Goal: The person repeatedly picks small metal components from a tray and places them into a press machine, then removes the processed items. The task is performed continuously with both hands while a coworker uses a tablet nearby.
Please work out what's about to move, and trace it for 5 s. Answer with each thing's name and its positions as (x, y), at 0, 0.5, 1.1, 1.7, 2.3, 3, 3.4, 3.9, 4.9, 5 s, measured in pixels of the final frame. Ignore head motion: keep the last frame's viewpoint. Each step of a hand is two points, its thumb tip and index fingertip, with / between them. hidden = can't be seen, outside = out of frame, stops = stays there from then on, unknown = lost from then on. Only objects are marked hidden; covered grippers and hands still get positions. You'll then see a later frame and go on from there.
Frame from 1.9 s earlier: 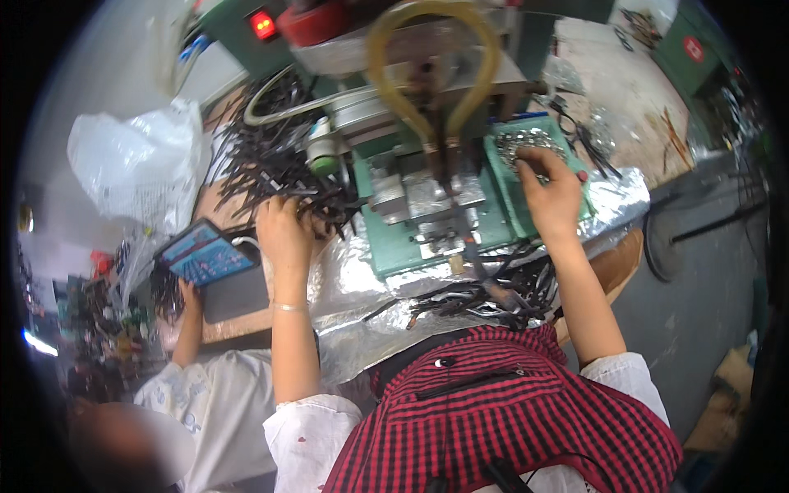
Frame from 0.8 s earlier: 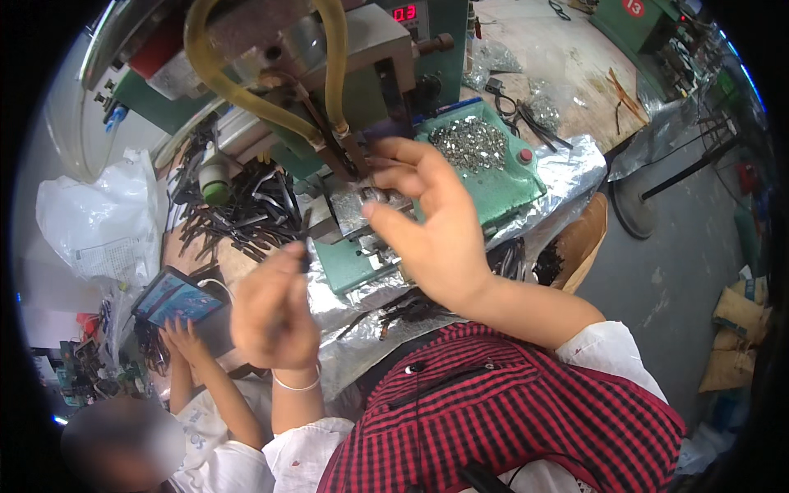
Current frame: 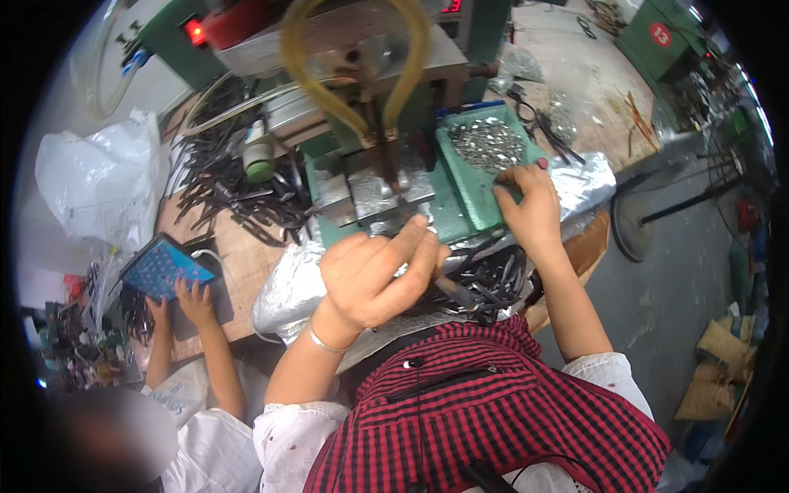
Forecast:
black plastic strip: hidden hidden (253, 214) (267, 219) (403, 204) hidden hidden hidden hidden hidden
black plastic strip: hidden hidden hidden hidden hidden (272, 236) (244, 233) (250, 219) (407, 210) (410, 210)
small metal component: hidden (486, 166) (523, 183) hidden hidden hidden hidden hidden hidden hidden
small metal component: hidden hidden hidden hidden hidden (472, 144) (533, 185) hidden hidden hidden
left hand: (435, 248)/(433, 241) (256, 248)/(260, 233) (237, 198)/(235, 186) (236, 226)/(238, 221) (434, 241)/(430, 238) (255, 247)/(250, 236) (239, 224)/(235, 218) (261, 218)/(263, 214) (442, 250)/(432, 252) (442, 252)/(434, 250)
right hand: (505, 190)/(508, 180) (490, 171)/(489, 159) (528, 193)/(527, 182) (391, 178)/(410, 130) (507, 178)/(511, 163) (484, 155)/(479, 143) (535, 193)/(534, 182) (411, 169)/(423, 139) (516, 178)/(515, 166) (505, 189)/(509, 178)

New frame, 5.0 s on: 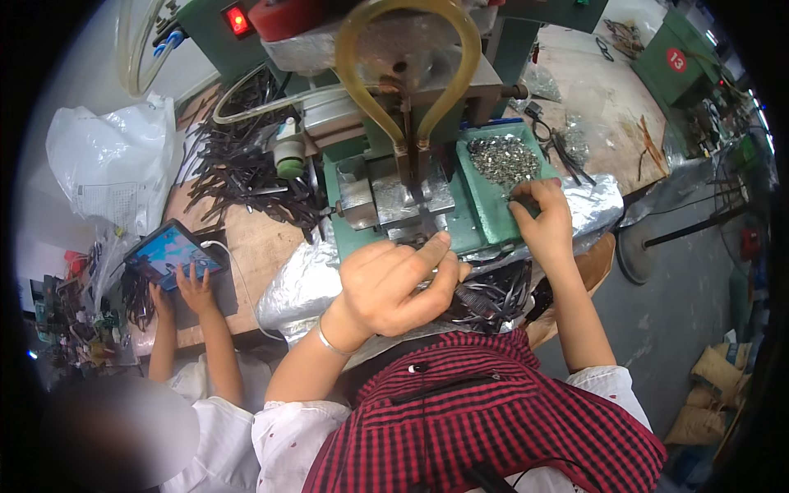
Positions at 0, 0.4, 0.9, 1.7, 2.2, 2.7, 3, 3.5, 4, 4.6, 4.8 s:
black plastic strip: hidden hidden hidden (287, 194) (423, 216) hidden hidden hidden hidden hidden hidden
black plastic strip: hidden hidden hidden hidden hidden hidden hidden (260, 202) (275, 208) (422, 218) (422, 220)
small metal component: hidden hidden hidden hidden hidden hidden (492, 169) (543, 197) hidden hidden hidden
left hand: (454, 263)/(448, 261) (339, 300)/(330, 288) (302, 209)/(300, 198) (241, 186)/(245, 174) (454, 260)/(451, 259) (406, 297)/(411, 281) (232, 235)/(227, 224) (252, 207)/(242, 191) (270, 209)/(273, 210) (451, 267)/(449, 263) (449, 263)/(448, 262)
right hand: (515, 203)/(519, 193) (520, 192)/(521, 186) (536, 192)/(535, 183) (417, 181)/(438, 127) (530, 164)/(537, 135) (498, 189)/(503, 186) (500, 175)/(498, 167) (543, 204)/(543, 193) (426, 181)/(443, 148) (518, 160)/(531, 119) (531, 190)/(534, 172)

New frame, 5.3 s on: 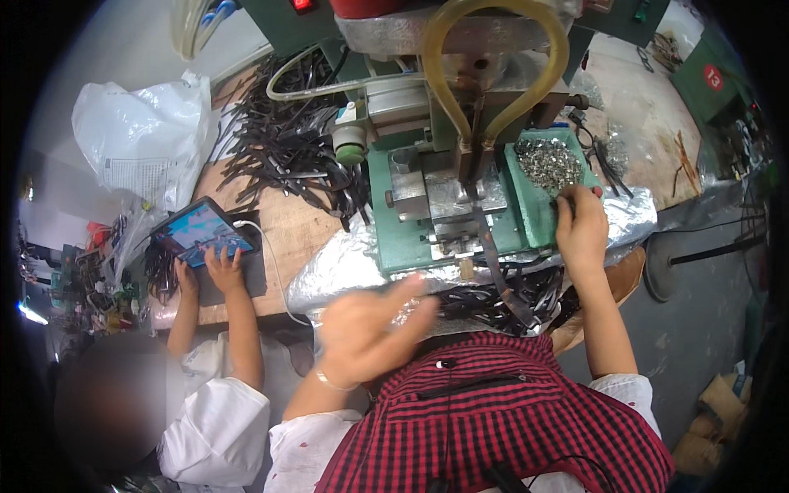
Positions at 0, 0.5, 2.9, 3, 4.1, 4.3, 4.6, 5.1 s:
black plastic strip: hidden hidden (305, 191) (315, 187) (471, 218) (475, 220) (466, 224) hidden
left hand: (411, 297)/(415, 286) (317, 195)/(318, 183) (325, 201)/(324, 189) (310, 195)/(307, 186) (497, 275)/(497, 268) (502, 272)/(502, 268) (481, 269)/(491, 266) (322, 246)/(312, 223)
right hand: (561, 201)/(564, 191) (574, 206)/(575, 199) (587, 211)/(590, 201) (590, 214)/(592, 204) (511, 184)/(524, 126) (580, 167)/(599, 141) (507, 151)/(529, 132) (491, 140)/(494, 126)

